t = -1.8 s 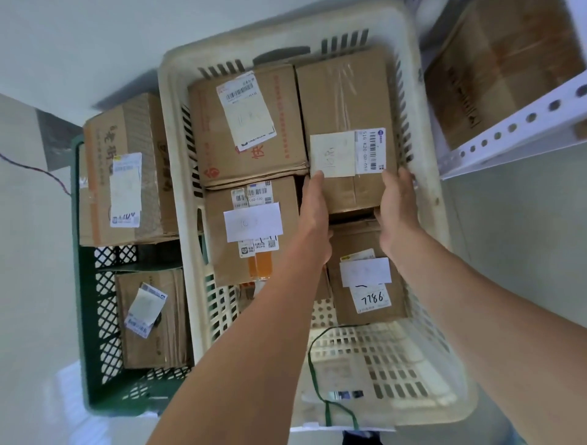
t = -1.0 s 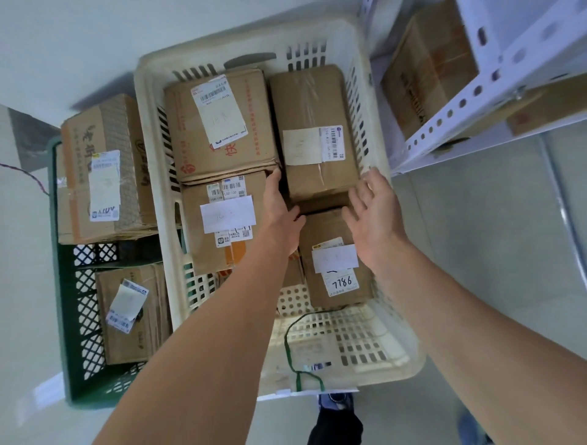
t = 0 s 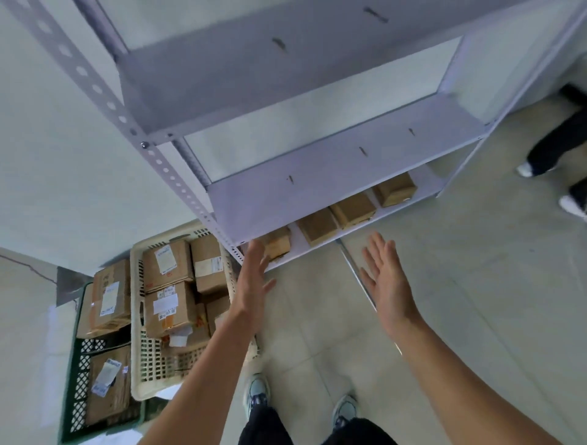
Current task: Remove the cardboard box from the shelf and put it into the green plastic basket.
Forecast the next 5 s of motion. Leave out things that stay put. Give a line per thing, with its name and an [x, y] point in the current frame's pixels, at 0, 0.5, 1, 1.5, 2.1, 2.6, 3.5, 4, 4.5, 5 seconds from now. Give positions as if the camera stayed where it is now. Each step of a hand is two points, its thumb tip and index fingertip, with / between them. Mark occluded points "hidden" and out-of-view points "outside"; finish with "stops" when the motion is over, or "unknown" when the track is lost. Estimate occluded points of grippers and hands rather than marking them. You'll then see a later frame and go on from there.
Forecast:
cardboard box with crossed white labels: [394, 188] [394, 188] [394, 188] [394, 188] [394, 188] [395, 180] [399, 174] [400, 181] [397, 185] [404, 182]
left hand: [259, 238]/[261, 230] [379, 205]/[364, 210] [445, 158]/[427, 172] [471, 163]/[454, 174] [404, 179]/[394, 183] [383, 172]/[382, 177] [377, 176]/[381, 178] [378, 182]/[387, 186] [384, 187]/[387, 186] [389, 187]/[391, 184]
right hand: [387, 242]/[371, 229] [538, 200]/[494, 199] [564, 137]/[522, 150] [525, 144]/[498, 156] [439, 166]/[433, 169] [408, 166]/[401, 174] [417, 163]/[408, 167] [416, 167]/[405, 175] [413, 174]/[402, 179] [423, 174]/[410, 175]

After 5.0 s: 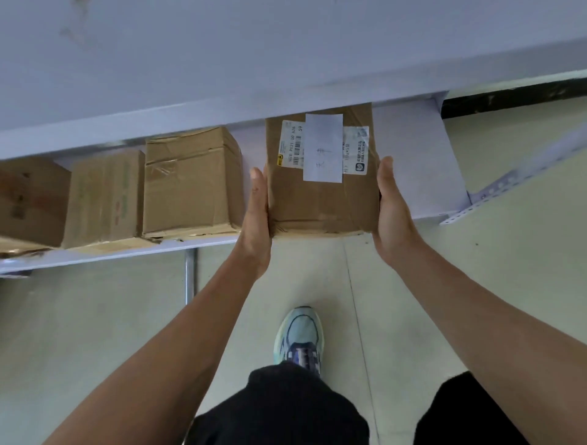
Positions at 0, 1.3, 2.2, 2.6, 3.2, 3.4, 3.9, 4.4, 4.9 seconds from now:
cardboard box with crossed white labels: [322, 171] hidden hidden hidden outside outside outside outside outside

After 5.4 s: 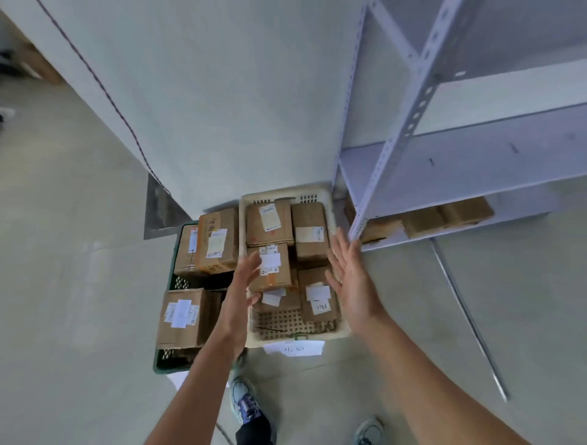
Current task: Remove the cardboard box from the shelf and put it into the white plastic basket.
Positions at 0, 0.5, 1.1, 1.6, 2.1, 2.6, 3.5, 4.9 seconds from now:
worn cardboard box with tilted white note: [468, 212] [468, 212] [468, 212] [468, 212] [468, 212] [468, 212] [470, 193] [473, 206]
left hand: [249, 257]/[267, 250] [536, 268]/[499, 260] outside/[586, 209] outside/[585, 198] [527, 207]/[512, 214] [459, 194]/[448, 199] [451, 189]/[454, 188] [461, 208]/[467, 201]
right hand: [351, 238]/[334, 228] outside outside outside outside/[579, 197] [503, 187]/[490, 190] [503, 181]/[489, 184] [500, 199]/[483, 199]

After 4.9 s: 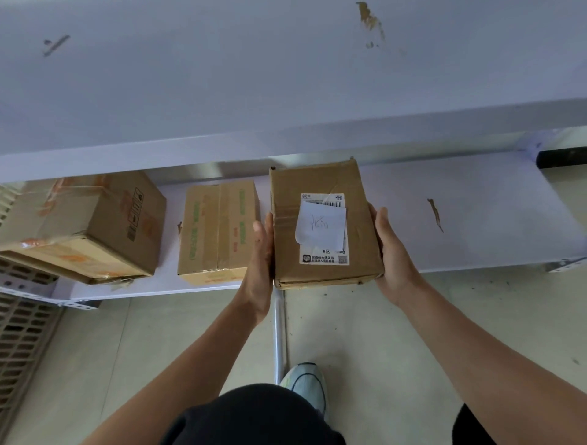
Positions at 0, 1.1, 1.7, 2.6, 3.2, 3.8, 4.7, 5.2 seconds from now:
worn cardboard box with tilted white note: [325, 225] hidden hidden hidden outside outside outside outside

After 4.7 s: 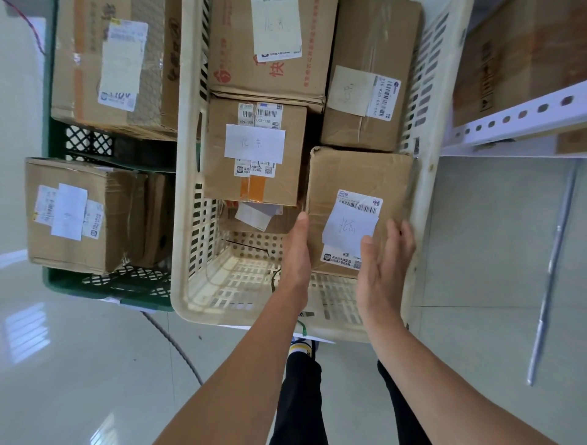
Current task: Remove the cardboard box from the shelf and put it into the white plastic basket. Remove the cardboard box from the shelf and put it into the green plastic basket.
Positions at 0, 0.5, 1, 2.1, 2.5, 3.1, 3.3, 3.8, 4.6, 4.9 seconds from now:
left hand: [305, 213]/[318, 219] [313, 204]/[322, 213] [312, 207]/[318, 216] unknown
right hand: [369, 236]/[388, 218] [365, 227]/[385, 207] [370, 218]/[382, 205] unknown

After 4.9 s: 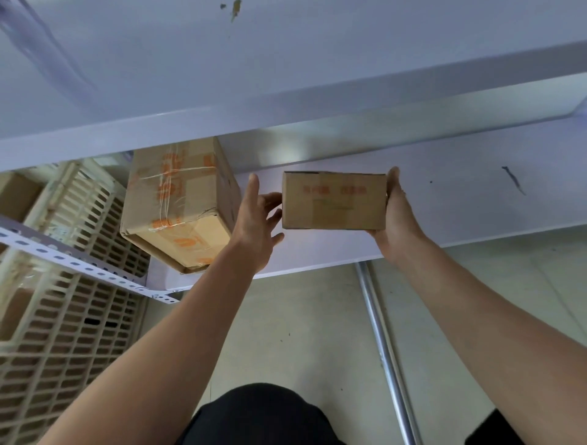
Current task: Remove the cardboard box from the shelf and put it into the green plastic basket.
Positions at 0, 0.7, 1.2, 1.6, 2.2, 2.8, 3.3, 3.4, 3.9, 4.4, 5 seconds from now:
flat cardboard box with green print: [334, 200] [323, 223] hidden hidden hidden hidden hidden outside outside outside hidden
left hand: [257, 178]/[288, 198] [252, 207]/[291, 207] unknown
right hand: [396, 169]/[350, 181] [384, 207]/[350, 210] unknown

